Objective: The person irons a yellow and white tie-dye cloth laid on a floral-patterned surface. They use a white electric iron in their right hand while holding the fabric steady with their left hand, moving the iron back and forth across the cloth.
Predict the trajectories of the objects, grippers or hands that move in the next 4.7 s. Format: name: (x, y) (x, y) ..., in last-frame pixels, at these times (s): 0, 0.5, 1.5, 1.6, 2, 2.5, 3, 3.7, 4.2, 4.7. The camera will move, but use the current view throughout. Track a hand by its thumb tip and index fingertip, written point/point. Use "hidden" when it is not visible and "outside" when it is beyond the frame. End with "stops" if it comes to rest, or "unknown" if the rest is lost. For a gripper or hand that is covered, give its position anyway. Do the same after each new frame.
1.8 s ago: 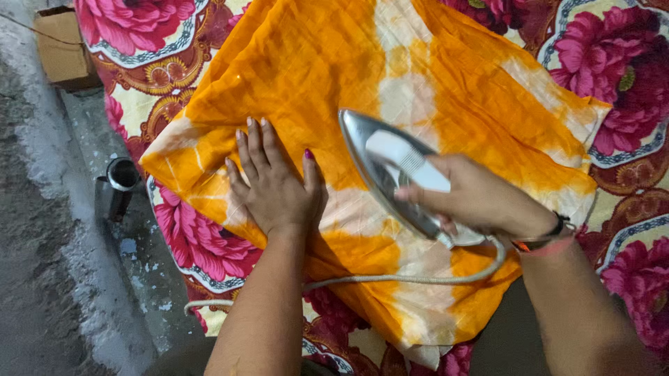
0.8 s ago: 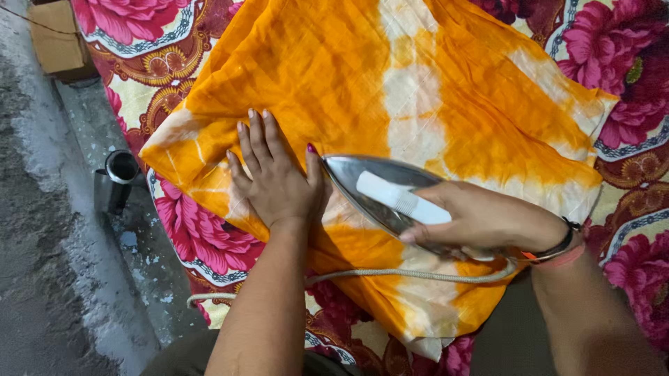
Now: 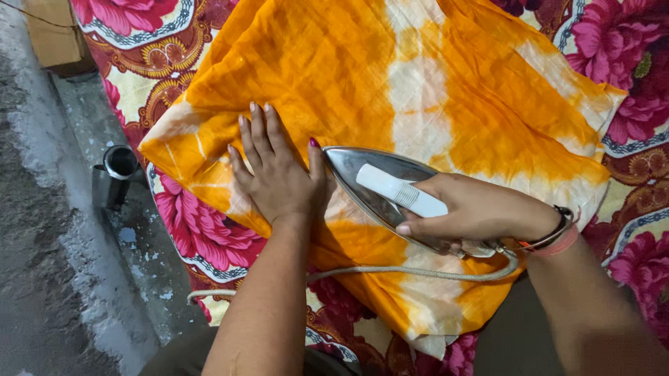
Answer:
white and steel electric iron: (401, 195) (386, 179) (366, 149) (379, 161) (368, 127) (400, 137) (389, 116) (430, 152) (405, 103) (460, 168)
right hand: (404, 232)/(415, 229) (381, 205)/(390, 195) (356, 163)/(365, 166) (371, 179)/(381, 180) (357, 132)/(366, 137) (390, 146)/(395, 149) (380, 118)/(387, 129) (422, 159)/(432, 168) (399, 107)/(405, 110) (457, 178)/(461, 183)

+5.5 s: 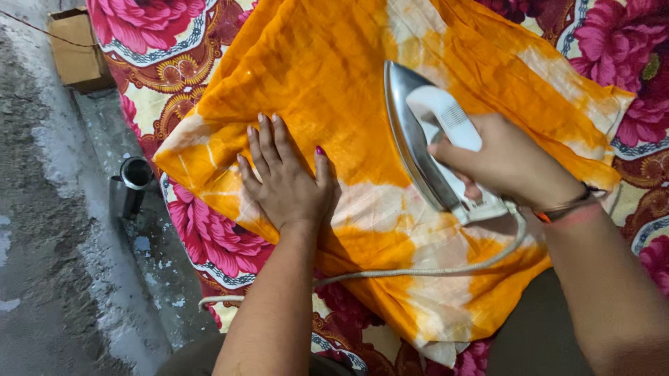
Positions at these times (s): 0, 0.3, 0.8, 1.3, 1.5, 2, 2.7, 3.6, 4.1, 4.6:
white and steel electric iron: (439, 141) (450, 186) (397, 144) (411, 204) (409, 208) (412, 197) (448, 171) (476, 150) (493, 145) (509, 159)
right hand: (434, 151)/(449, 167) (439, 200)/(455, 210) (387, 155)/(400, 163) (400, 227)/(418, 232) (398, 227)/(415, 232) (402, 212)/(417, 217) (440, 178)/(450, 186) (473, 158)/(477, 153) (492, 150)/(505, 152) (509, 173)/(530, 179)

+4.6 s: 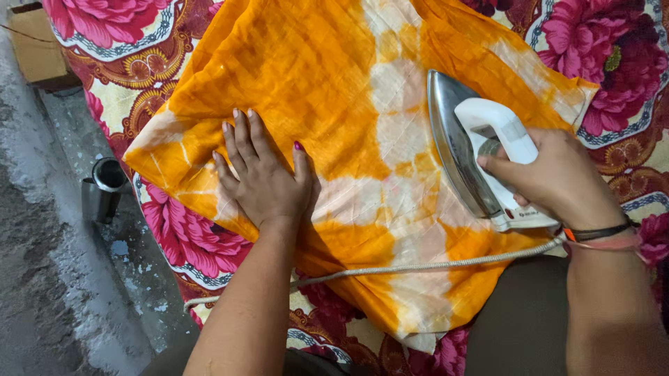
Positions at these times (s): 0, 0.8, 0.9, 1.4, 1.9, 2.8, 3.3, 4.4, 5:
white and steel electric iron: (484, 150) (465, 157) (459, 152) (431, 164) (411, 149) (405, 166) (358, 127) (350, 129) (380, 172)
right hand: (484, 163)/(504, 169) (465, 170)/(482, 169) (457, 163)/(476, 165) (430, 179)/(444, 170) (415, 159)/(416, 134) (409, 183)/(417, 165) (362, 137)/(368, 117) (359, 133)/(368, 119) (386, 187)/(389, 162)

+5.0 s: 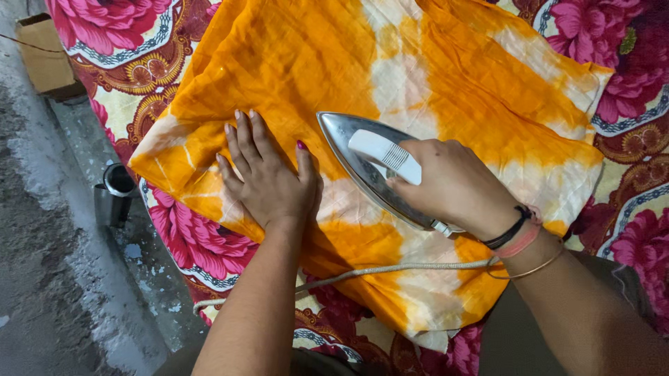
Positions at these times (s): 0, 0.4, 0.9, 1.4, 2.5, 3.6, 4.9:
white and steel electric iron: (384, 168) (355, 139) (360, 142) (364, 141) (389, 125) (408, 148) (398, 149)
right hand: (391, 184)/(393, 158) (364, 148)/(370, 130) (367, 154)/(374, 131) (369, 149)/(376, 130) (392, 131)/(400, 117) (409, 156)/(426, 151) (395, 157)/(410, 146)

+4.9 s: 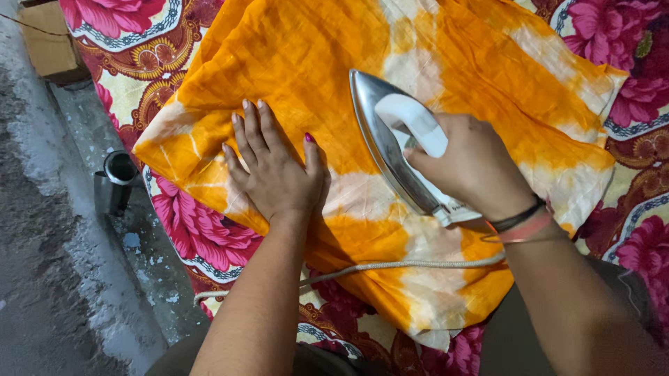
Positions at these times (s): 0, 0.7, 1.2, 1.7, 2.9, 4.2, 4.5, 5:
white and steel electric iron: (408, 146) (407, 176) (393, 167) (367, 143) (364, 143) (361, 134) (363, 134) (403, 167)
right hand: (405, 153)/(420, 143) (407, 191)/(416, 173) (393, 176)/(401, 156) (371, 155)/(382, 135) (369, 153)/(378, 135) (364, 147)/(376, 129) (367, 145)/(380, 125) (403, 174)/(415, 157)

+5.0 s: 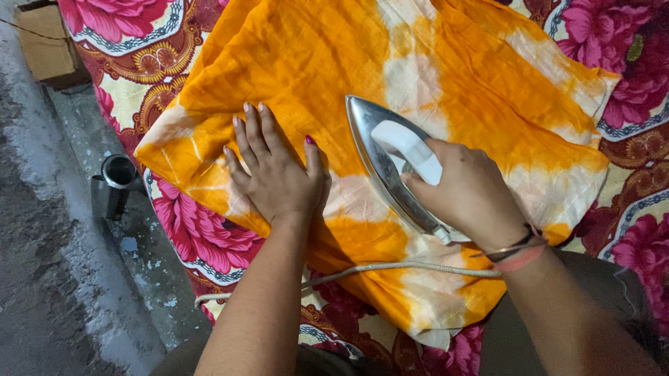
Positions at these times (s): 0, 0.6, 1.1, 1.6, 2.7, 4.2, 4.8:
white and steel electric iron: (402, 168) (369, 116) (395, 165) (368, 127) (410, 104) (436, 173) (398, 144)
right hand: (402, 175)/(414, 158) (370, 121)/(383, 106) (396, 176)/(406, 156) (369, 131)/(381, 115) (413, 107)/(430, 93) (436, 183)/(450, 180) (399, 154)/(408, 134)

